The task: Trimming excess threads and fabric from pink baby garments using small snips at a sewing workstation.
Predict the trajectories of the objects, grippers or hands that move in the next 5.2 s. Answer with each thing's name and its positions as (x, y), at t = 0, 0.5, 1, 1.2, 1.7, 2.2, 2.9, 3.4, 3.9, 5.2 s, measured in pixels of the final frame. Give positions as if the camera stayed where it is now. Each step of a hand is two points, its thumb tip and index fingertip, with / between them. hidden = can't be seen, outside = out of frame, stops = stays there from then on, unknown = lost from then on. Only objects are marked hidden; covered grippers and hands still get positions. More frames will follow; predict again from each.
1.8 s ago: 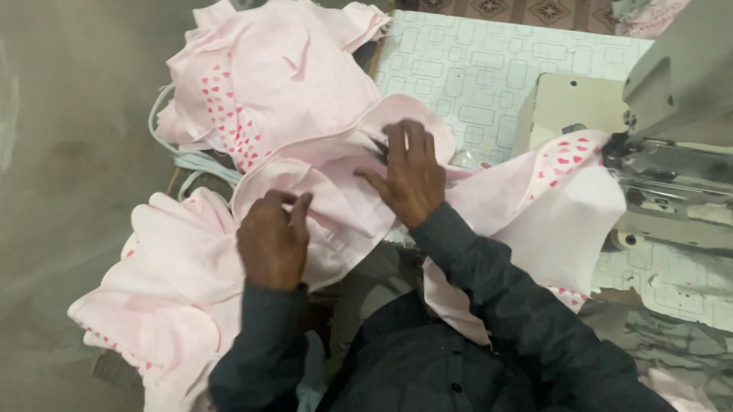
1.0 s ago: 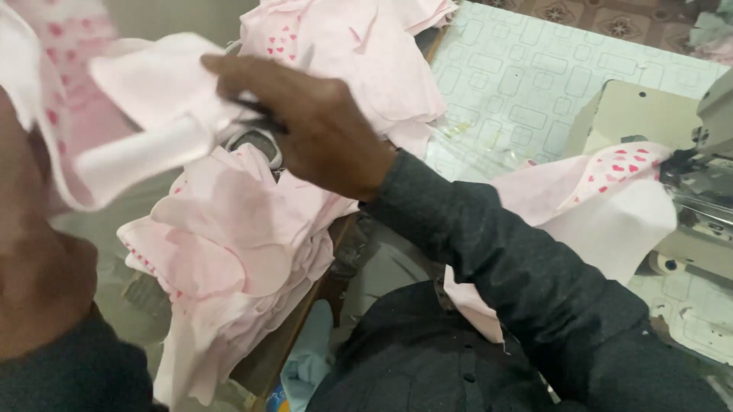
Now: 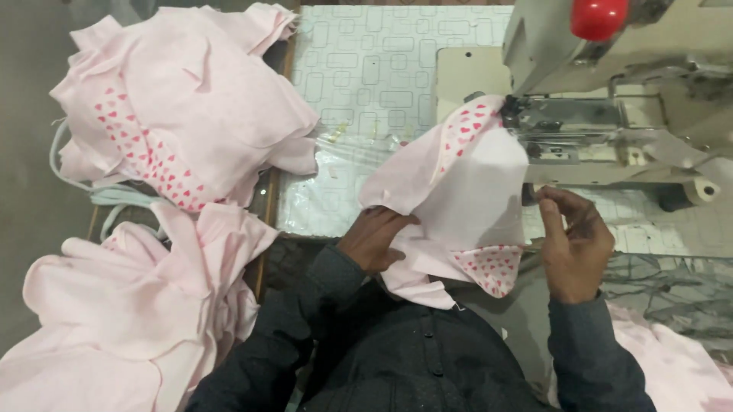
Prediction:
red-handled thread snips: (569, 223) (546, 188) (544, 208) (549, 208) (553, 205) (514, 203) (567, 186) (564, 175) hidden (601, 192)
pink heart-print baby garment: (452, 200) (433, 211) (441, 199) (446, 188) (447, 162) (443, 142) (444, 158) (435, 157) (449, 172) (481, 194)
left hand: (394, 256)/(418, 233) (337, 281)/(365, 276) (332, 257)/(367, 260) (337, 246)/(377, 248) (372, 216)/(394, 215) (377, 196)/(398, 193) (496, 223)/(520, 219) (498, 216)/(486, 204) (432, 273)/(427, 271) (506, 181)/(513, 143)
right hand: (540, 205)/(538, 196) (502, 182)/(505, 178) (500, 213)/(509, 188) (505, 208)/(512, 180) (508, 202)/(508, 200) (492, 183)/(486, 195) (523, 168)/(540, 181) (526, 153)/(551, 177) (476, 221)/(467, 206) (547, 185)/(549, 180)

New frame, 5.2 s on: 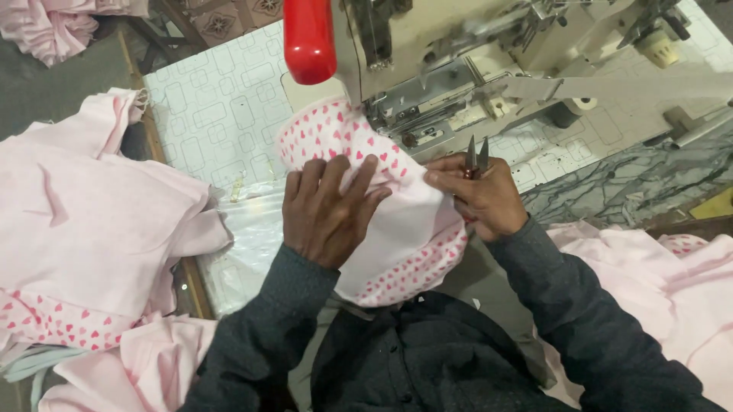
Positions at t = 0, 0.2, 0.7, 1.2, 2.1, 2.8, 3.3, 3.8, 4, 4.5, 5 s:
red-handled thread snips: (475, 164) (468, 176) (451, 180) (443, 179) (423, 191) (440, 169) (412, 182) (290, 260) (278, 275) (348, 223) (360, 252)
pink heart-print baby garment: (378, 206) (373, 199) (349, 188) (361, 188) (343, 152) (329, 146) (325, 137) (274, 105) stops
pink heart-print baby garment: (86, 229) (86, 229) (86, 229) (86, 229) (86, 229) (86, 229) (86, 229) (86, 229) (39, 235) (206, 303) (295, 332)
left hand: (385, 193)/(374, 154) (350, 159)/(351, 134) (294, 109)/(256, 93) (360, 207)/(382, 187) (306, 154)/(300, 124) (374, 190)/(362, 150) (329, 143)/(330, 109) (220, 173)/(226, 149) (32, 218)/(49, 180) (296, 242)/(290, 224) (303, 229)/(306, 226)
right hand: (426, 178)/(428, 170) (413, 189)/(421, 172) (404, 176)/(421, 170) (419, 198)/(426, 194) (386, 187)/(396, 192) (400, 168)/(401, 170) (366, 176)/(372, 177) (277, 266)/(265, 271) (261, 283)/(254, 283) (302, 256)/(308, 236) (333, 308)/(328, 265)

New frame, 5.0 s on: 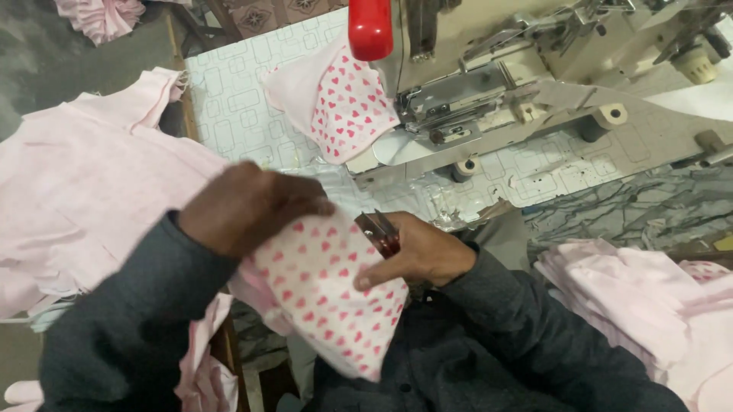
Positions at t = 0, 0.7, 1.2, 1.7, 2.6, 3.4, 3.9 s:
red-handled thread snips: (381, 235) (464, 175) (452, 166) (400, 219) (456, 187) stops
pink heart-print baby garment: (326, 286) (379, 191) (366, 176) (366, 162) (366, 190) (366, 180) (355, 171)
left hand: (330, 206)/(333, 205) (401, 145)/(398, 129) (386, 111)/(383, 100) (401, 186)/(422, 139) (315, 233)/(347, 206) (281, 258)/(289, 255) (269, 227)/(287, 229)
right hand: (352, 285)/(349, 245) (427, 168)/(423, 171) (414, 158)/(413, 165) (365, 202)/(371, 216) (416, 179)/(419, 177) (413, 207)/(423, 197) (413, 206)/(427, 198)

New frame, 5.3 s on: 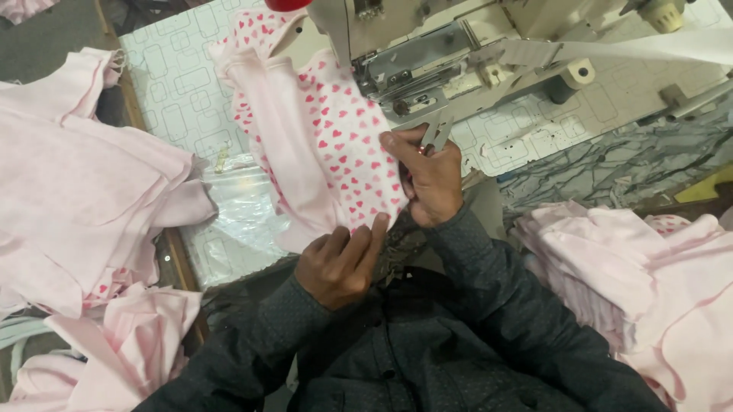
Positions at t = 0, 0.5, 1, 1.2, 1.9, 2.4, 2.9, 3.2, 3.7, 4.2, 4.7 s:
red-handled thread snips: (433, 140) (431, 132) (306, 273) (286, 241) (262, 218) (277, 268) (236, 277) (238, 275) (243, 275) (251, 285) (224, 202)
pink heart-print baby garment: (246, 46) (246, 46) (193, 51) (149, 217) (119, 264) (116, 274) (115, 271) (120, 272) (109, 280) (116, 284) (65, 347)
pink heart-print baby garment: (321, 149) (313, 127) (274, 154) stops
left hand: (370, 237)/(385, 218) (246, 116)/(250, 85) (221, 108)/(208, 95) (171, 222)/(156, 221) (253, 248)/(234, 223) (207, 262)/(206, 254) (218, 274)/(212, 271) (224, 275)/(219, 275) (200, 279)/(195, 271) (215, 288)/(207, 279) outside
right hand: (387, 138)/(391, 142) (384, 124)/(418, 128) (295, 273)/(278, 253) (258, 242)/(240, 227) (253, 221)/(231, 204) (264, 274)/(252, 252) (222, 256)/(219, 274) (224, 253)/(225, 270) (223, 269)/(226, 264) (218, 285)/(221, 278) (232, 217)/(227, 201)

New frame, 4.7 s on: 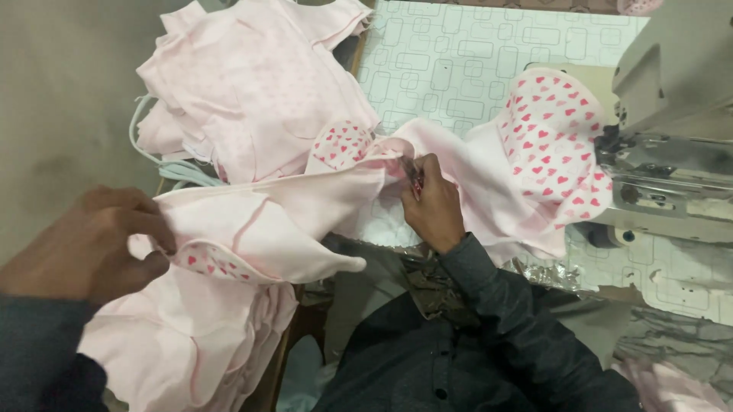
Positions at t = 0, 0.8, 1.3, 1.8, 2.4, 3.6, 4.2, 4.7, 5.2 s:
red-handled thread snips: (412, 175) (394, 205) (321, 111) hidden hidden (588, 238) (568, 247) (704, 246) (679, 238)
pink heart-print baby garment: (275, 217) (314, 212) (300, 258) (102, 351) (394, 244) stops
pink heart-print baby garment: (521, 172) (521, 172) (521, 172) (521, 172) (515, 178) (534, 208) (550, 212) (573, 228) (552, 201)
left hand: (162, 258)/(177, 251) (348, 205)/(307, 217) (128, 264)/(168, 225) outside/(111, 398) (431, 214)/(433, 221) (536, 157)/(511, 131) (580, 188)/(609, 180) (587, 206)/(598, 177) (584, 106)/(589, 90)
right hand: (409, 191)/(416, 176) (371, 210)/(365, 201) (327, 111)/(314, 119) (234, 297)/(198, 311) (586, 265)/(571, 268) (547, 221)/(555, 222) (529, 232)/(531, 243) (633, 235)/(637, 229) (621, 213)/(636, 214)

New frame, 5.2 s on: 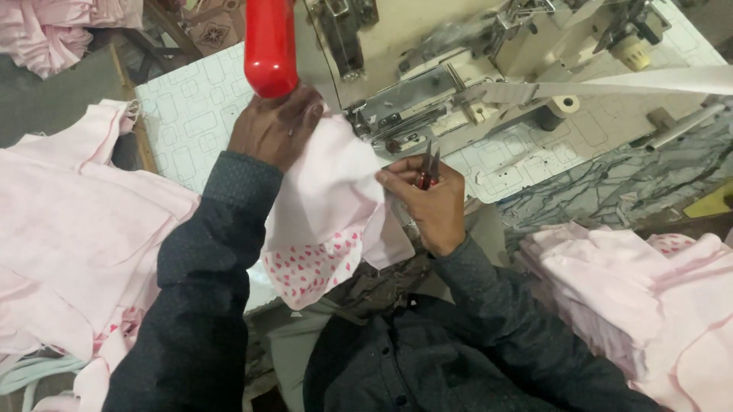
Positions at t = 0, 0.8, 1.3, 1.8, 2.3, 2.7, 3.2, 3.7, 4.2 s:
red-handled thread snips: (428, 169) (421, 214) (454, 185) (435, 183) (398, 210) (423, 180) (428, 173) (393, 191) (327, 262)
pink heart-print baby garment: (326, 200) (345, 184) (337, 191) (305, 176) (312, 167) (310, 161) (314, 152) (309, 148) (290, 136)
left hand: (310, 108)/(307, 93) (360, 217)/(380, 197) (364, 200)/(334, 187) (237, 189)/(223, 204) (369, 185)/(379, 154) (358, 205)/(356, 147) (350, 186)/(342, 159) (305, 140)/(302, 109) (271, 183)/(267, 149)
right hand: (380, 176)/(395, 169) (401, 188)/(384, 193) (417, 206)/(415, 197) (390, 180)/(402, 172) (359, 208)/(375, 224) (381, 177)/(385, 183) (386, 172)/(387, 174) (349, 190)/(357, 186) (314, 247)/(297, 227)

